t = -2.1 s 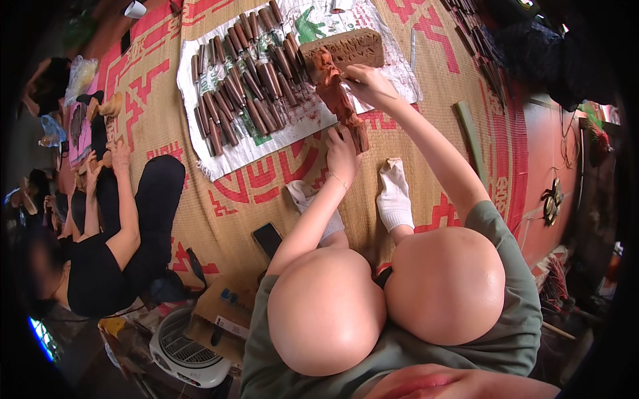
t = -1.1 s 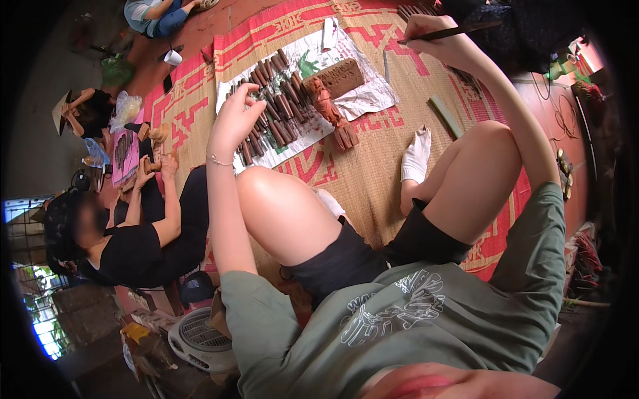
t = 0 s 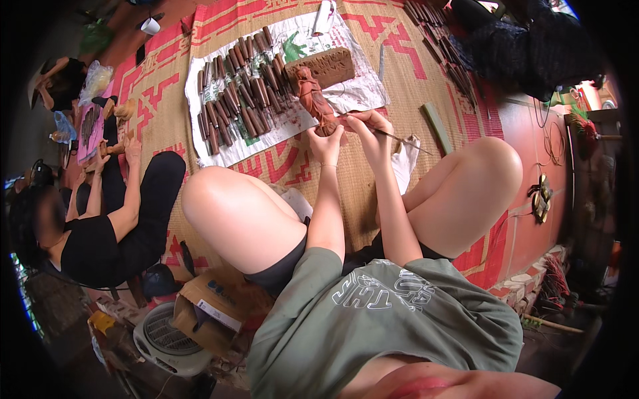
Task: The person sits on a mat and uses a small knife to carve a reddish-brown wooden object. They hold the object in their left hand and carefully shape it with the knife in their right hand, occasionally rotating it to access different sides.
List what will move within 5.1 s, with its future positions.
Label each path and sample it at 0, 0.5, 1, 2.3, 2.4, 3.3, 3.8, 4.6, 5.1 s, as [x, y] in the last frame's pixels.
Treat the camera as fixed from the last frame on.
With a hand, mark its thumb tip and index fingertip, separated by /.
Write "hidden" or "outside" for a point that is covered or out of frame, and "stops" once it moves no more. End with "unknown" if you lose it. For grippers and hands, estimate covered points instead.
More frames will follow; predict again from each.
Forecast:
flat dark metal carving knife: [387, 135] [374, 138] [372, 112] [345, 117] [347, 116] [347, 118] [348, 123] [349, 116] [350, 115]
right hand: [351, 120]/[351, 120] [342, 119]/[342, 119] [349, 102]/[347, 106] [332, 115]/[335, 119] [329, 112]/[332, 117] [330, 111]/[332, 113] [332, 118]/[334, 122] [333, 111]/[335, 116] [334, 110]/[336, 115]

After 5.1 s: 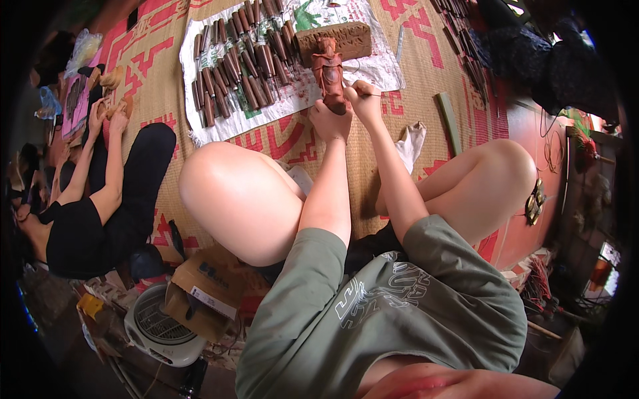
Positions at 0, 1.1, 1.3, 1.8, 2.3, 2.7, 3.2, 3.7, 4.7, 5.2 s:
flat dark metal carving knife: [364, 94] [364, 91] [369, 98] [362, 101] [368, 96] [372, 101] [381, 105] [365, 95] [368, 101] [394, 96]
right hand: [348, 86]/[349, 92] [347, 85]/[349, 88] [346, 87]/[347, 89] [348, 94]/[349, 96] [350, 89]/[351, 93] [357, 95]/[357, 96] [362, 95]/[363, 92] [345, 87]/[347, 83] [345, 95]/[351, 92] [367, 90]/[370, 87]

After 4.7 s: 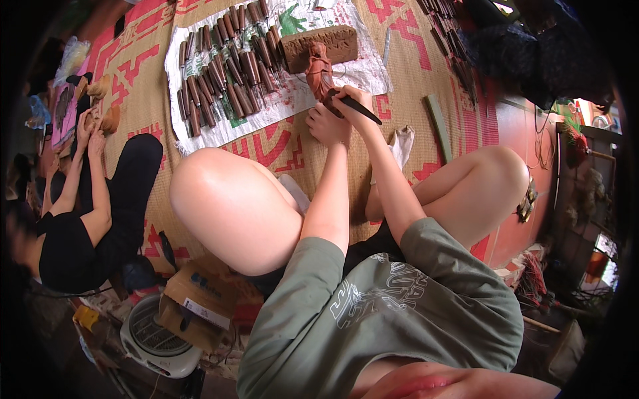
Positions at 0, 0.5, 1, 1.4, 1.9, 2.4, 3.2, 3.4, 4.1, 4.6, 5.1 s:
reddish-brown wooden figurine: [321, 78] [324, 79] [323, 81] [326, 97] [326, 97] [326, 97] [326, 97] [313, 88] [320, 84] stops
flat dark metal carving knife: [355, 106] [381, 100] [373, 100] [371, 114] [370, 92] [399, 101] [402, 119] [398, 119] [392, 117] [398, 109] [349, 106]
left hand: [341, 107]/[322, 108] [345, 108]/[319, 102] [322, 78]/[318, 79] [335, 52]/[332, 37] [298, 44]/[302, 40] [325, 53]/[332, 56] [333, 67]/[335, 71] [321, 98]/[295, 95] [339, 111]/[312, 105] [340, 115]/[312, 106] [334, 110]/[314, 107]
right hand: [332, 100]/[338, 96] [354, 94]/[358, 91] [360, 115]/[360, 118] [361, 145]/[364, 147] [397, 120]/[391, 105] [401, 103]/[391, 93] [380, 98]/[385, 97] [376, 98]/[379, 96] [361, 99]/[370, 100] [365, 92]/[371, 99] [329, 95]/[336, 96]

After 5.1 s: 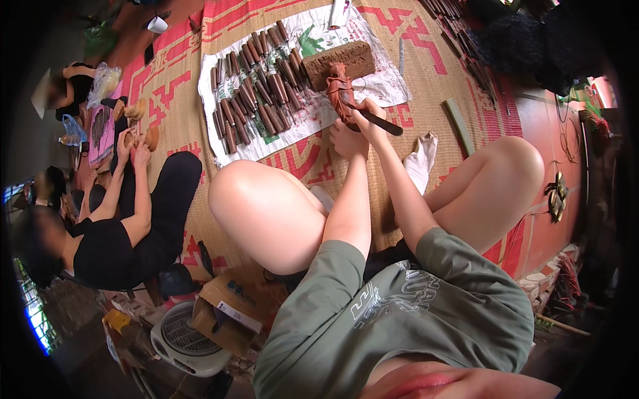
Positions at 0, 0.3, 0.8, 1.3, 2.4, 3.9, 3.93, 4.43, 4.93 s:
flat dark metal carving knife: [371, 118] [366, 115] [364, 108] [368, 104] [372, 105] [379, 114] stops
right hand: [352, 109]/[358, 110] [349, 108]/[352, 104] [346, 102]/[351, 98] [348, 101]/[354, 97] [351, 105]/[355, 102] [355, 112]/[357, 109] stops

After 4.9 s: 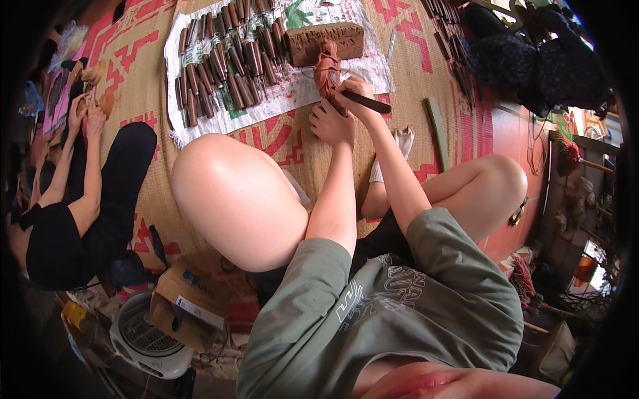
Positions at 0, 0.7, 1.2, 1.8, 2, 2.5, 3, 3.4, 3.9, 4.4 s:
reddish-brown wooden figurine: [329, 77] [329, 77] [328, 78] [328, 77] [330, 77] [328, 76] [338, 99] stops
flat dark metal carving knife: [360, 100] [359, 100] [363, 107] [362, 104] [363, 100] [369, 91] [364, 45] [358, 35] [333, 15] [332, 13]
left hand: [344, 109]/[323, 103] [343, 107]/[324, 104] [342, 108]/[323, 104] [342, 109]/[324, 104] [342, 110]/[325, 104] [341, 102]/[319, 87] [367, 59]/[365, 52] [361, 47]/[361, 41] [346, 26]/[345, 21] [344, 24]/[342, 20]
right hand: [336, 94]/[339, 90] [335, 94]/[339, 91] [337, 100]/[341, 98] [337, 97]/[341, 95] [338, 96]/[342, 94] [358, 95]/[359, 93] [392, 92]/[388, 92] outside unknown

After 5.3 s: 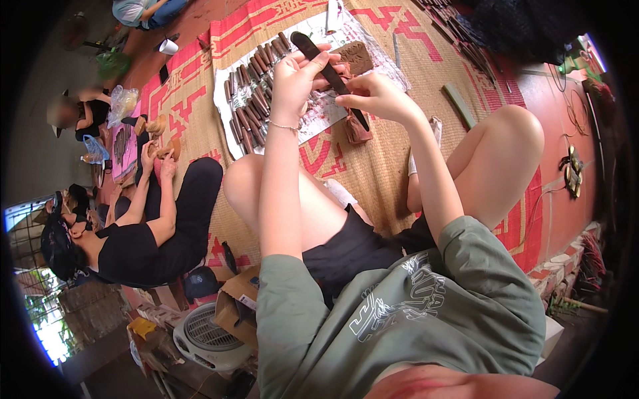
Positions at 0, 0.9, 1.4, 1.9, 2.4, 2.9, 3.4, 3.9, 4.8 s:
reddish-brown wooden figurine: [352, 112] [352, 112] [352, 112] [352, 112] [352, 112] [352, 112] [350, 95] stops
flat dark metal carving knife: [332, 78] [394, 60] [400, 75] [399, 83] [404, 99] [397, 99] [380, 110] [375, 102] [380, 113]
left hand: [325, 49]/[328, 45] [337, 60]/[354, 80] [317, 58]/[347, 81] [312, 60]/[342, 77] [343, 80]/[344, 66] [340, 79]/[319, 75] [373, 120]/[347, 117] [374, 119]/[353, 118] [373, 118]/[353, 117]
right hand: [340, 101]/[348, 96] [379, 60]/[367, 67] [376, 75]/[370, 72] [374, 84]/[366, 75] [369, 95]/[368, 98] [374, 82]/[369, 77] [359, 104]/[361, 103] [355, 97]/[358, 94] [360, 108]/[364, 107]

